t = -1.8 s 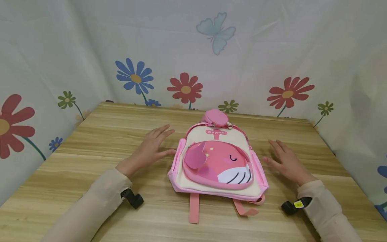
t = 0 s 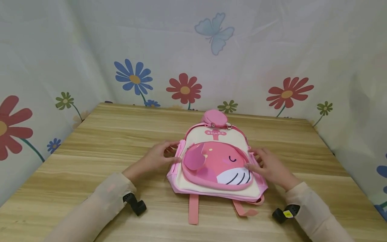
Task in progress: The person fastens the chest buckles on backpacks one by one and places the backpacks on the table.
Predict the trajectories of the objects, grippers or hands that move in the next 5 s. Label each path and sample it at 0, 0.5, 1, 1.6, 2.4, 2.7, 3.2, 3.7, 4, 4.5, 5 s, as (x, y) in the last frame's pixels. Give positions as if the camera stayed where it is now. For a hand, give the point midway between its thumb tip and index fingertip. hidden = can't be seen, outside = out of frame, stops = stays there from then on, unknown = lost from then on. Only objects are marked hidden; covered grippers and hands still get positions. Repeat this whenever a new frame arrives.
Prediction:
pink and cream whale backpack: (216, 160) (217, 159) (212, 153) (208, 143) (207, 140) (206, 140) (204, 140) (203, 140) (204, 140) (211, 142) (216, 142)
left hand: (179, 150) (180, 147) (179, 133) (176, 112) (186, 111) (191, 109) (193, 107) (198, 104) (202, 104) (209, 107) (215, 107)
right hand: (241, 157) (241, 156) (235, 152) (228, 147) (223, 149) (221, 150) (217, 153) (213, 155) (211, 156) (222, 152) (247, 130)

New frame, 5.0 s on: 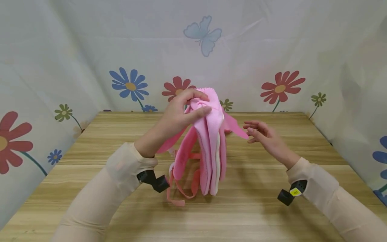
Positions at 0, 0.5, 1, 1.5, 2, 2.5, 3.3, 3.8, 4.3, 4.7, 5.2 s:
pink and cream whale backpack: (209, 140) (213, 140) (215, 139) (215, 139) (215, 139) (217, 139) (215, 137) (215, 138) (216, 138) (220, 139) (226, 138)
left hand: (205, 105) (210, 102) (210, 95) (198, 98) (179, 106) (168, 121) (175, 137) (190, 145) (207, 155) (211, 156) (215, 156)
right hand: (241, 126) (237, 97) (212, 98) (214, 101) (215, 103) (217, 102) (215, 101) (216, 101) (215, 101) (220, 101) (231, 101)

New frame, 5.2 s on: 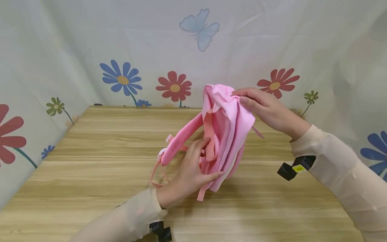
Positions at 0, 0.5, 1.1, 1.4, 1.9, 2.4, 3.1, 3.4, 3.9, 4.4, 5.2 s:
pink and cream whale backpack: (224, 136) (228, 138) (231, 139) (231, 140) (226, 142) (221, 146) (217, 150) stops
left hand: (213, 154) (216, 156) (218, 159) (216, 160) (212, 164) (211, 169) (210, 172) (212, 174) (209, 163) (202, 152) (199, 154)
right hand: (230, 100) (241, 103) (250, 109) (253, 114) (255, 128) (253, 141) (251, 150) (251, 151) (251, 149) (247, 154) (246, 146)

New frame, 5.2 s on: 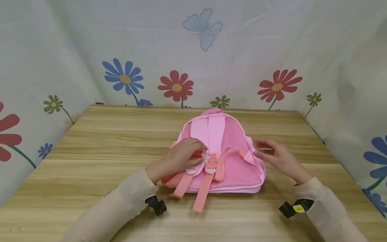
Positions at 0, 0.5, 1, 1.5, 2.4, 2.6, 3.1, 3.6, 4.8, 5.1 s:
left hand: (201, 154) (194, 152) (187, 149) (182, 148) (183, 148) (182, 148) (182, 146) (186, 149) (195, 154) (195, 155)
right hand: (248, 147) (236, 143) (220, 146) (204, 150) (195, 157) (197, 157) (203, 156) (211, 153) (208, 155) (207, 156)

